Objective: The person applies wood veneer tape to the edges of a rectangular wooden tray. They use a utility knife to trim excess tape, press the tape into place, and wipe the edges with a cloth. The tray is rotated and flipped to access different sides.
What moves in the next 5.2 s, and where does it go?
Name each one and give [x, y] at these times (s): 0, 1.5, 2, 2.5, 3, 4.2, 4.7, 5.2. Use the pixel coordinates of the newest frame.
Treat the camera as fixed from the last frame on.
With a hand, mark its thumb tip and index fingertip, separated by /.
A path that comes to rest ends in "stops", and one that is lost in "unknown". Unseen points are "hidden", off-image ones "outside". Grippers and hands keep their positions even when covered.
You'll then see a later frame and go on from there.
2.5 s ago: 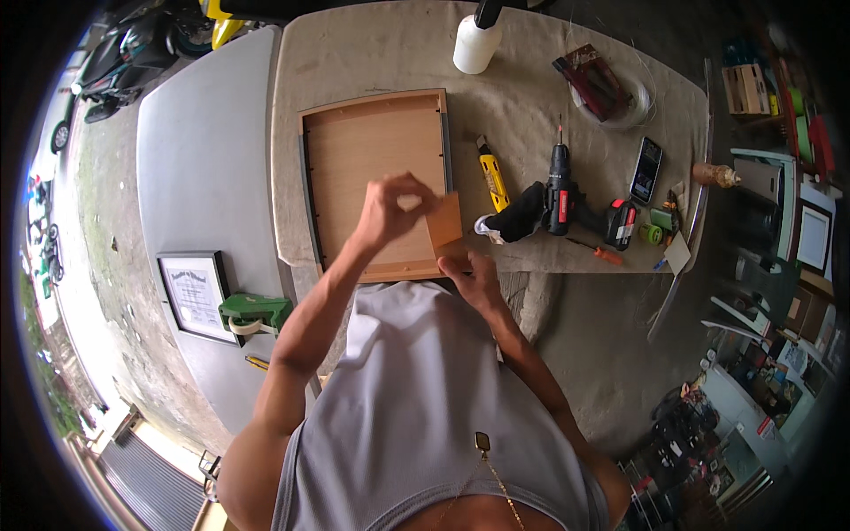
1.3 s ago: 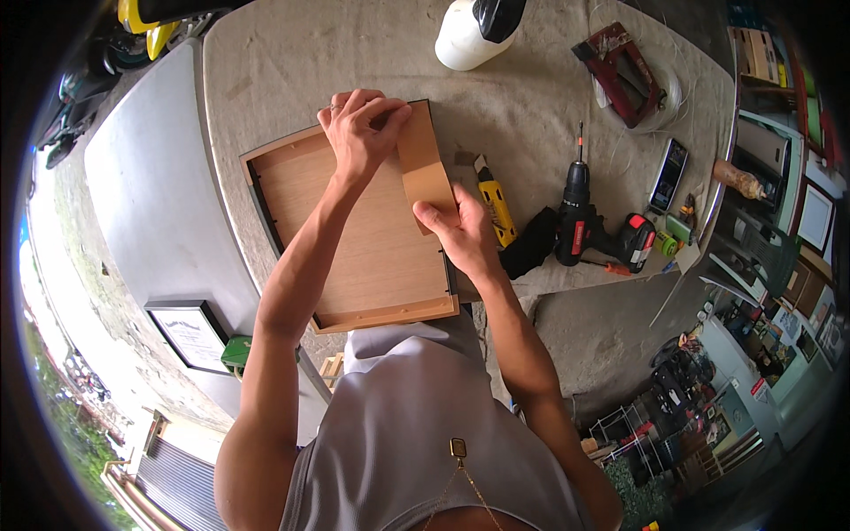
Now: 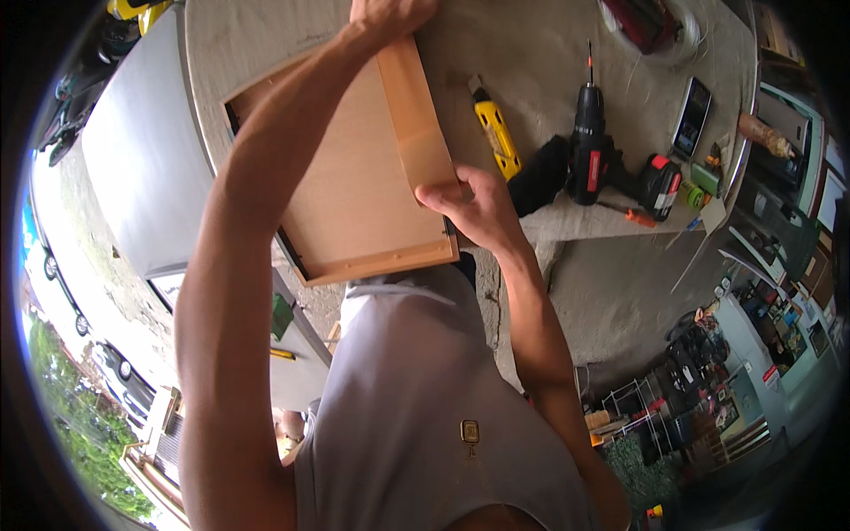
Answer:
roll of brown veneer tape: [433, 175] [443, 278] [438, 267] [447, 276] [449, 277] [427, 275] stops
left hand: outside/[407, 1] outside outside [418, 6]/outside [447, 178]/[368, 115] [464, 256]/[381, 253] [465, 256]/[385, 252] [467, 257]/[388, 251]
right hand: [412, 193]/[422, 177] [428, 293]/[429, 283] [430, 275]/[428, 269] [446, 264]/[436, 272] [451, 265]/[441, 273] [405, 9]/[390, 2] [408, 10]/[395, 4] [381, 17]/[394, 4]

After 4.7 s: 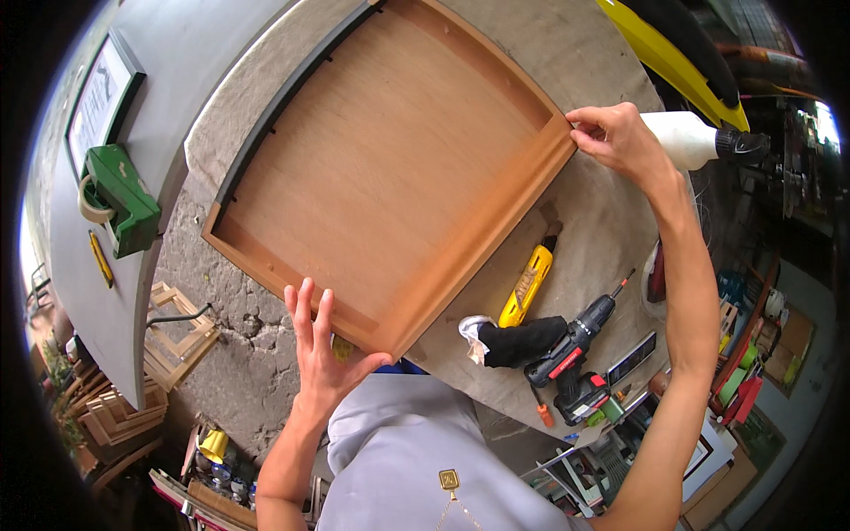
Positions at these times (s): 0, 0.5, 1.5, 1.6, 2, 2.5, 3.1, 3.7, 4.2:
rectangular wooden tray: [388, 173] [394, 168] [391, 164] [390, 169] [385, 190] [384, 212] [386, 203] [397, 213] [397, 213]
large yellow utility knife: [530, 281] [530, 281] [530, 281] [530, 281] [530, 281] [546, 271] [506, 331] [418, 363] [421, 364]
right hand: [575, 131]/[571, 117] [559, 113]/[572, 116] [505, 272]/[491, 250] [473, 312]/[458, 291] [426, 377]/[427, 370] [535, 270]/[558, 263] [501, 331]/[510, 277] [414, 368]/[407, 346] [415, 365]/[405, 345]

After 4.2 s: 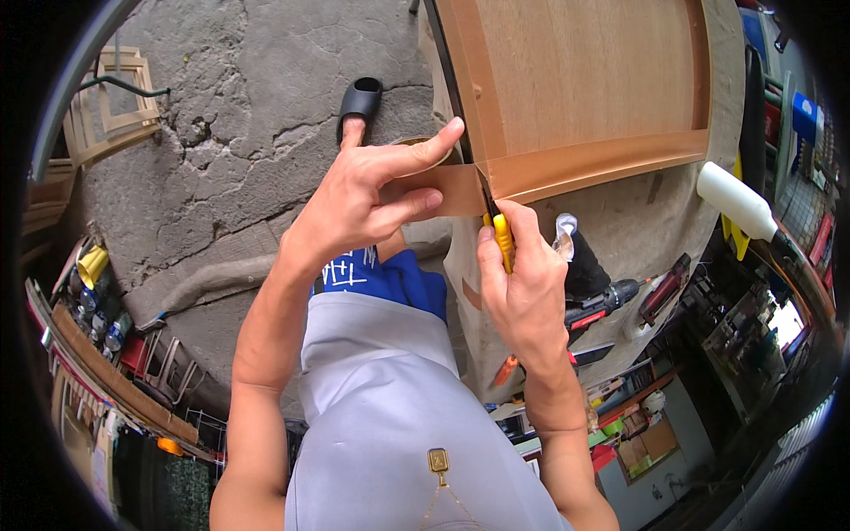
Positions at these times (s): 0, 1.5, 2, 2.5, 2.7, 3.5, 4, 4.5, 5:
rectangular wooden tray: [587, 73] [587, 73] [587, 73] [587, 73] [587, 73] [587, 73] [575, 52] stops
roll of brown veneer tape: [409, 166] [401, 184] [387, 172] [375, 161] [372, 162] outside outside stops
large yellow utility knife: [501, 236] [504, 277] [515, 226] [515, 224] [516, 248] [713, 169] [707, 163] [701, 196] [672, 223]
black and white cloth: [582, 263] [582, 263] [582, 263] [582, 263] [582, 263] [582, 263] [582, 263] [582, 263] [546, 256]
left hand: [428, 199]/[452, 127] [420, 217]/[453, 131] [391, 218]/[450, 130] [388, 204]/[460, 131] [381, 214]/[454, 138] [557, 56]/[630, 34] [616, 152]/[609, 133] [619, 153]/[603, 142] [617, 147]/[605, 140]
right hand: [486, 235]/[498, 202] [489, 281]/[502, 250] [503, 230]/[515, 199] [503, 228]/[512, 199] [504, 253]/[514, 223] [706, 163]/[708, 161] [701, 158]/[701, 158] [691, 192]/[695, 189] [535, 278]/[555, 251]

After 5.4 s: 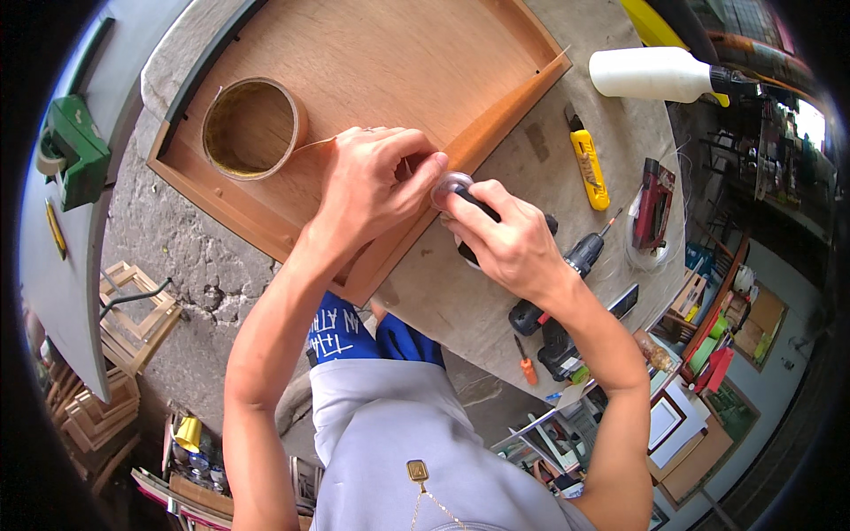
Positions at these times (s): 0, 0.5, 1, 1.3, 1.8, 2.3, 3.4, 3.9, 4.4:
rectangular wooden tray: [365, 96] [362, 93] [362, 88] [362, 91] [359, 94] [366, 104] [377, 113] [381, 122] [367, 113]
black and white cloth: [475, 212] [552, 124] [527, 156] [427, 261] [437, 292] [467, 294] stops
left hand: [441, 161]/[426, 162] [444, 159]/[429, 158] [447, 156]/[431, 155] [444, 155]/[431, 154] [448, 167]/[438, 170] [460, 176]/[455, 173] [383, 280]/[396, 247] [390, 320]/[380, 268] [477, 186]/[479, 157]
right hand: [467, 220]/[453, 195] [544, 100]/[539, 84] [519, 129]/[517, 114] [413, 264]/[407, 248] [428, 309]/[423, 290] [497, 163]/[481, 148] [450, 221]/[438, 207] [457, 204]/[443, 190] [521, 131]/[508, 120]

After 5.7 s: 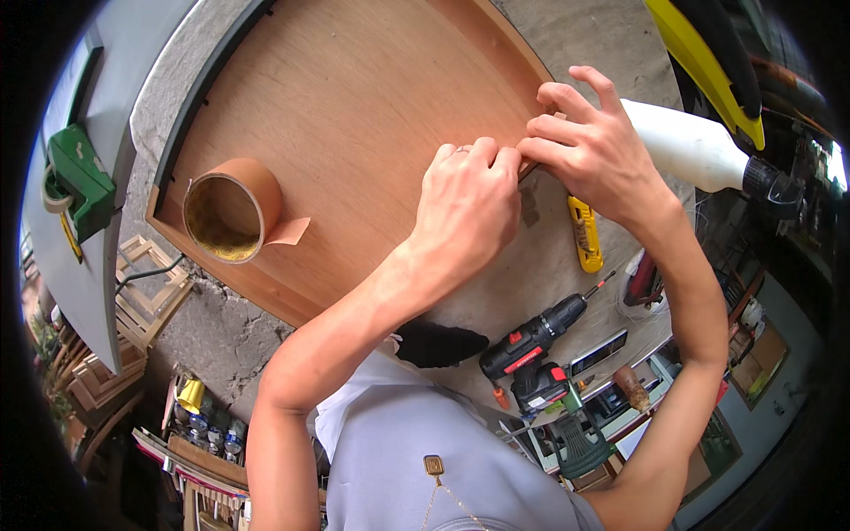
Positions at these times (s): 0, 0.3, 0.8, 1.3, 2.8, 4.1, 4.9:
rectangular wooden tray: [352, 139] [351, 141] [356, 137] [353, 132] [348, 142] [330, 162] [336, 142]
black and white cloth: [438, 344] [438, 344] [438, 344] [438, 344] [492, 235] [553, 164] [575, 157]
left hand: [504, 195]/[508, 170] [503, 193]/[507, 173] [514, 187]/[520, 162] [515, 180]/[514, 156] [496, 148]/[503, 97] [355, 275]/[365, 207] [367, 270]/[372, 210]
right hand: [546, 153]/[539, 149] [557, 141]/[549, 134] [564, 138]/[551, 128] [561, 134]/[548, 131] [485, 222]/[494, 199] [492, 163]/[496, 169] [528, 122]/[524, 127]

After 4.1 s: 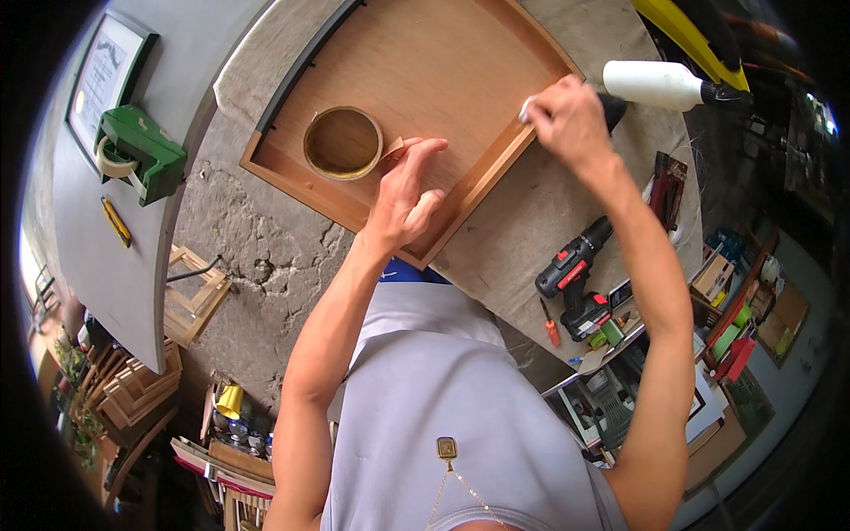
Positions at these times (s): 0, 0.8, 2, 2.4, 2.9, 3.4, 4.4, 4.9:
rectangular wooden tray: [414, 113] [417, 99] [415, 91] [407, 93] [409, 99] [400, 100] [452, 93] [452, 93]
roll of brown veneer tape: [343, 143] [343, 143] [343, 143] [343, 143] [343, 143] [343, 143] [364, 188] [337, 90]
black and white cloth: [571, 109] [585, 106] [525, 205] stops
left hand: [438, 198]/[443, 145] [446, 195]/[447, 148] [407, 230]/[452, 183] [461, 163]/[474, 147] [505, 119]/[518, 102] [537, 83]/[547, 60] [399, 146]/[403, 124] outside
right hand: [528, 111]/[531, 117] [548, 84]/[544, 88] [513, 122]/[511, 129] [502, 128]/[502, 129] [510, 143]/[512, 144] [429, 220]/[445, 225] [334, 240]/[363, 204] [315, 83]/[341, 116]

